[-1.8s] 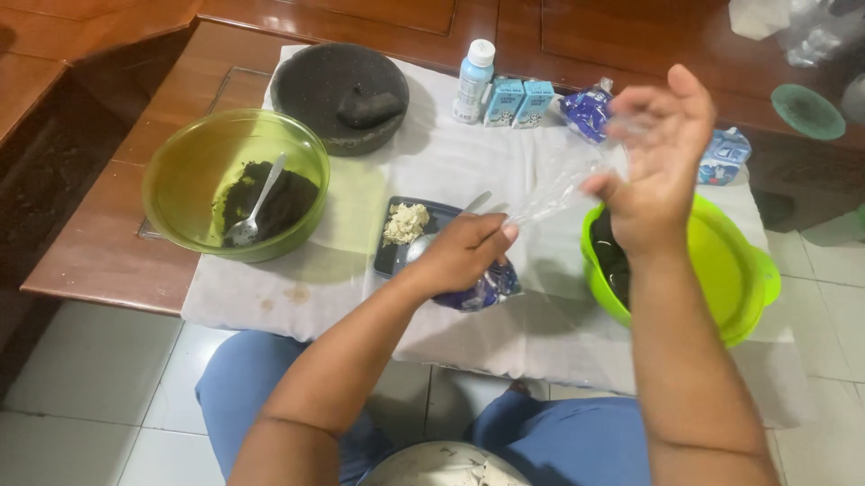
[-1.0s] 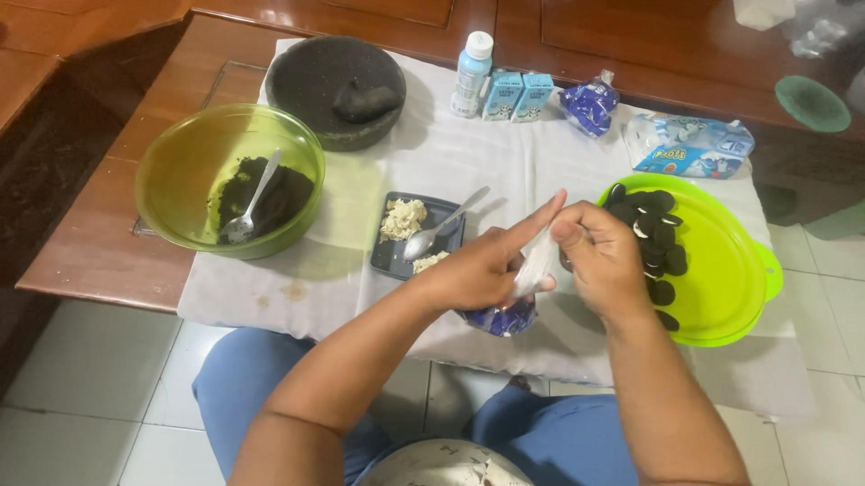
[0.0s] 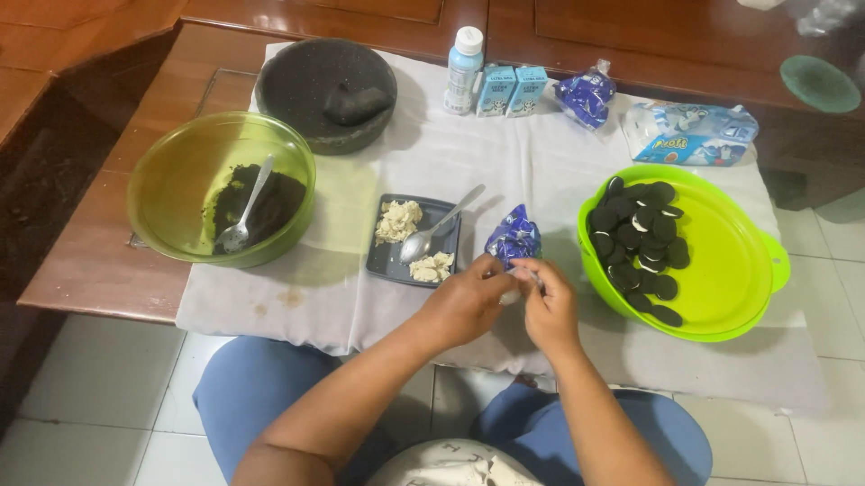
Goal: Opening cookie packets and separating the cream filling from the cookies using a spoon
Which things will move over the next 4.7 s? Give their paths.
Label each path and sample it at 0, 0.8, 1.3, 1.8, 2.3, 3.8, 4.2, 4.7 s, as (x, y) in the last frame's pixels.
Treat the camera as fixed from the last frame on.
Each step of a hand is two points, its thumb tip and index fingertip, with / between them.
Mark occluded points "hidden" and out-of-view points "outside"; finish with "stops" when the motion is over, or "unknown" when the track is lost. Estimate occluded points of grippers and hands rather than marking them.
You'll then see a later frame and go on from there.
clear bag of blue wrappers: (514, 240) (513, 281) (512, 303) (515, 294) (512, 296) (499, 246) (509, 243) (497, 264)
left hand: (500, 298)/(514, 292) (510, 260)/(508, 266) (512, 265)/(508, 269) (505, 263)/(508, 268) (516, 266)/(517, 249) (502, 246)/(509, 252) (509, 258)/(512, 255) (454, 222)/(464, 223)
right hand: (518, 271)/(510, 262) (519, 281)/(521, 270) (513, 273)/(518, 270) (519, 268)/(524, 259) (519, 261)/(518, 252) (520, 261)/(514, 247) (529, 258)/(523, 237) (502, 273)/(503, 251)

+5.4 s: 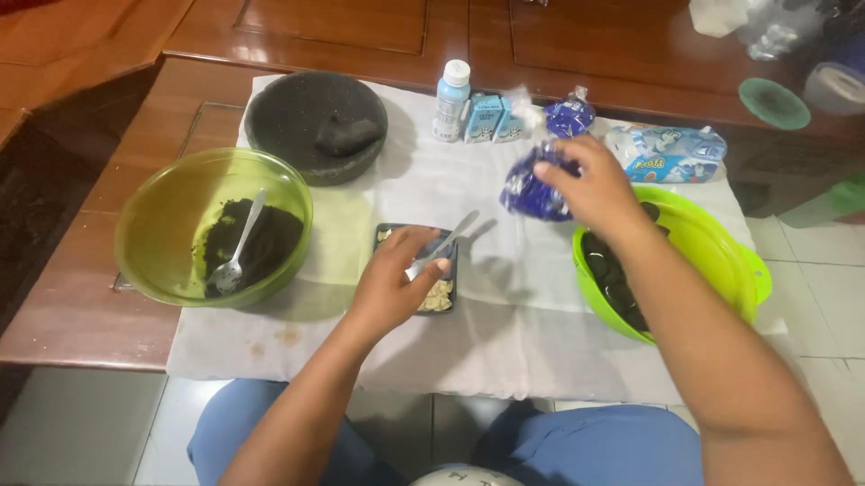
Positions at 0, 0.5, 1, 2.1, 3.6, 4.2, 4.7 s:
clear bag of blue wrappers: (538, 184) (555, 142) (545, 142) (572, 139) stops
metal spoon: (447, 242) (447, 242) (447, 242) (436, 259) (593, 267) (768, 225) (756, 226)
dark square tray of cream: (418, 269) (418, 269) (418, 269) (418, 263) (484, 285) stops
yellow-green plate of cookies: (672, 259) (672, 259) (672, 259) (672, 259) (672, 259) (663, 262) (654, 259)
left hand: (444, 266)/(440, 234) (417, 243)/(415, 229) (411, 235)/(408, 222) (378, 266)/(369, 257) (444, 298)/(436, 298) (604, 245)/(580, 247) (586, 242)/(571, 242)
right hand: (536, 168)/(547, 153) (564, 134)/(574, 117) (570, 133)/(581, 126) (468, 230)/(456, 222) (596, 298)/(578, 284) (762, 263)/(756, 265) (742, 264)/(756, 257)

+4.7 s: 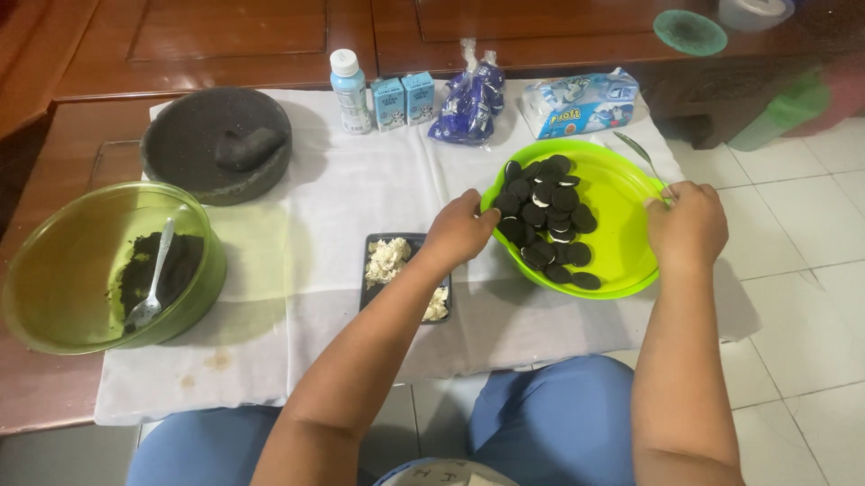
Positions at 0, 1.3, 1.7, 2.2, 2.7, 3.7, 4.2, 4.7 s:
metal spoon: (651, 166) (684, 143) (688, 145) (717, 151) (744, 165) (644, 126) (478, 114) (399, 241)
yellow-green plate of cookies: (577, 216) (585, 218) (586, 218) (597, 212) (605, 201) (510, 173) (379, 186) (338, 208)
left hand: (491, 214)/(480, 217) (540, 205)/(513, 163) (576, 205)/(535, 161) (601, 192)/(555, 143) (649, 172)/(606, 115) (399, 93)/(384, 87) (274, 186)/(303, 185) (264, 223)/(289, 225)
right hand: (657, 206)/(670, 196) (656, 191)/(650, 190) (652, 188)/(645, 188) (669, 188)/(662, 185) (682, 193)/(678, 192) (592, 156)/(597, 159) (459, 150)/(459, 151) (419, 259)/(408, 266)

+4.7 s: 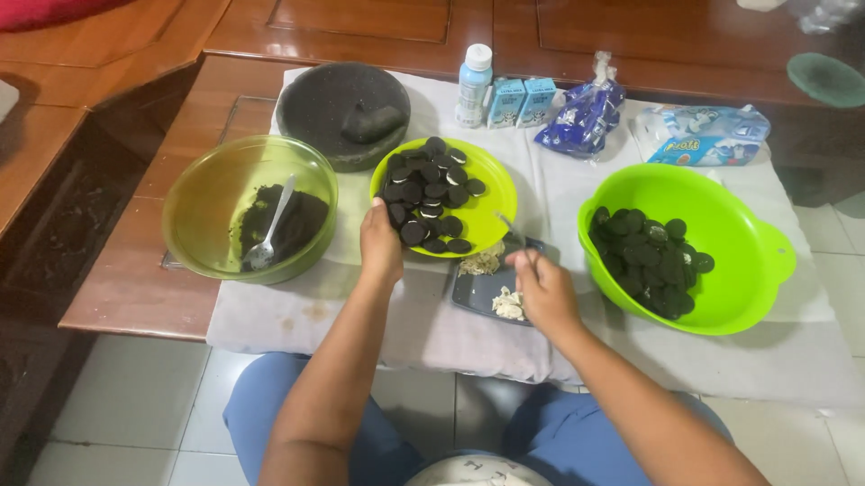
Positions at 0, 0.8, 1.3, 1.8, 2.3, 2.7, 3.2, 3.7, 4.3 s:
metal spoon: (518, 235) (510, 278) (518, 274) (578, 227) (742, 204) (763, 202) (713, 201) (764, 208) (790, 212)
dark square tray of cream: (496, 279) (496, 282) (504, 292) (511, 289) stops
chocolate sandwich cookie: hidden hidden hidden hidden hidden hidden (691, 230) (722, 228) (741, 230)
left hand: (376, 197)/(395, 204) (397, 195)/(371, 206) (467, 262)/(458, 275) (536, 238)/(521, 206) (610, 226)/(611, 228) (614, 236)/(614, 222) (686, 225)/(670, 220) (591, 226)/(591, 230) (545, 140)/(533, 140)
right hand: (523, 257)/(508, 261) (532, 300)/(549, 270) (538, 301)/(545, 272) (585, 268)/(584, 243) (750, 250)/(732, 235) (762, 246)/(741, 233) (680, 242)/(691, 224) (729, 243)/(734, 231) (746, 244)/(754, 233)

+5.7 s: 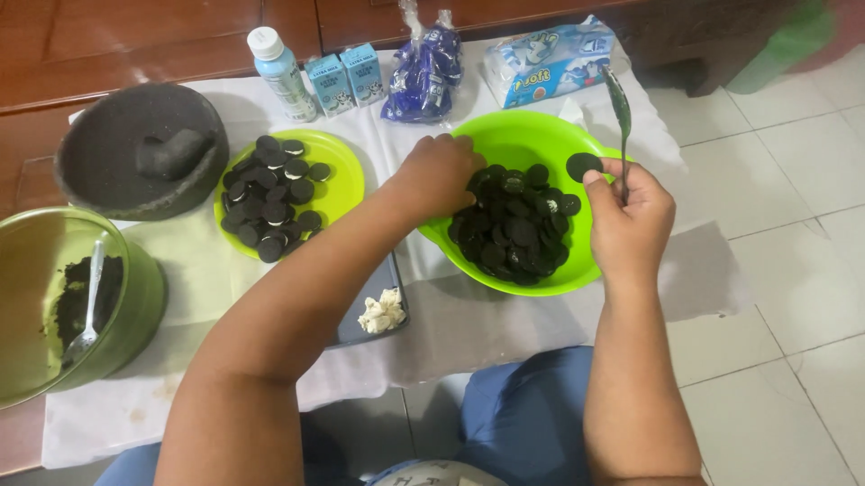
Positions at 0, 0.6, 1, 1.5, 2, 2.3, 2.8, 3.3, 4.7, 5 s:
metal spoon: (624, 135) (489, 168) (374, 226) (364, 234) (357, 258) (354, 264) (449, 215) (387, 157) (360, 275) (394, 244)
bright green plastic bowl: (520, 203) (520, 203) (520, 203) (520, 203) (520, 203) (520, 203) (540, 200) (471, 150) (439, 158) (439, 158)
chocolate sandwich cookie: (584, 167) (460, 205) (359, 256) (350, 259) (358, 265) (354, 268) (327, 245) (325, 244) (354, 273) (360, 265)
left hand: (468, 195)/(476, 168) (451, 235)/(444, 189) (369, 281)/(351, 242) (354, 275)/(347, 250) (368, 283)/(356, 255) (363, 285)/(348, 262) (336, 259)/(325, 239) (332, 260)/(323, 239) (361, 278)/(357, 267) (360, 277)/(365, 258)
right hand: (593, 181)/(596, 165) (467, 218)/(470, 204) (376, 264)/(370, 254) (369, 280)/(366, 261) (366, 281)/(363, 267) (362, 282)/(359, 271) (470, 262)/(482, 238) (424, 203)/(430, 187) (357, 286)/(362, 285) (383, 261)/(388, 265)

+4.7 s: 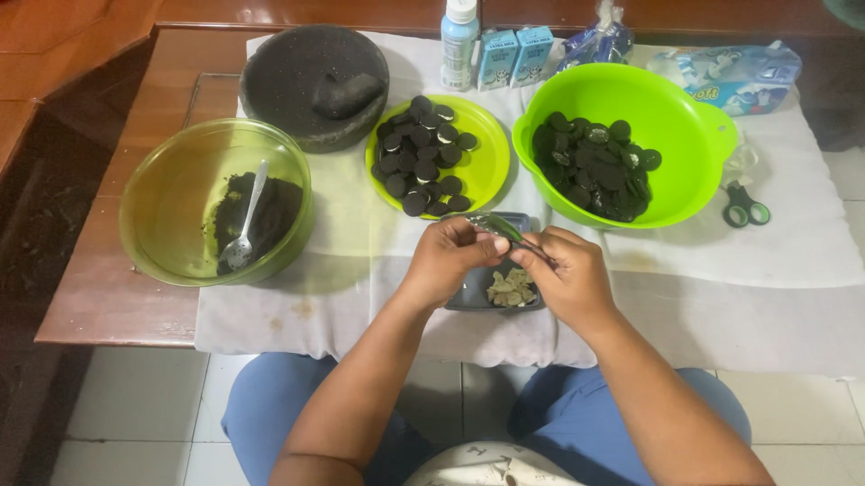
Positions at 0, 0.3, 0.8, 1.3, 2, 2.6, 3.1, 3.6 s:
metal spoon: (519, 239) (552, 219) (520, 225) (512, 229) (519, 222) (516, 225) (511, 233) (511, 241)
chocolate sandwich cookie: (504, 238) (509, 232) (471, 198) (476, 214) (486, 207) (481, 212) (479, 216) (479, 221)
cookie half with white cream: hidden (523, 221) (511, 257) stops
left hand: (504, 244)/(496, 235) (508, 242)/(507, 228) (470, 215)/(461, 184) (483, 226)/(477, 195) (458, 212)/(471, 197) (486, 224)/(477, 210) (484, 228)/(478, 215) (485, 234)/(480, 222)
right hand: (514, 248)/(517, 249) (538, 232)/(540, 237) (536, 257)/(536, 264) (526, 250)/(530, 258) (532, 254)/(534, 262) (528, 260)/(529, 269) (532, 257)/(533, 258) (547, 256)/(543, 245)

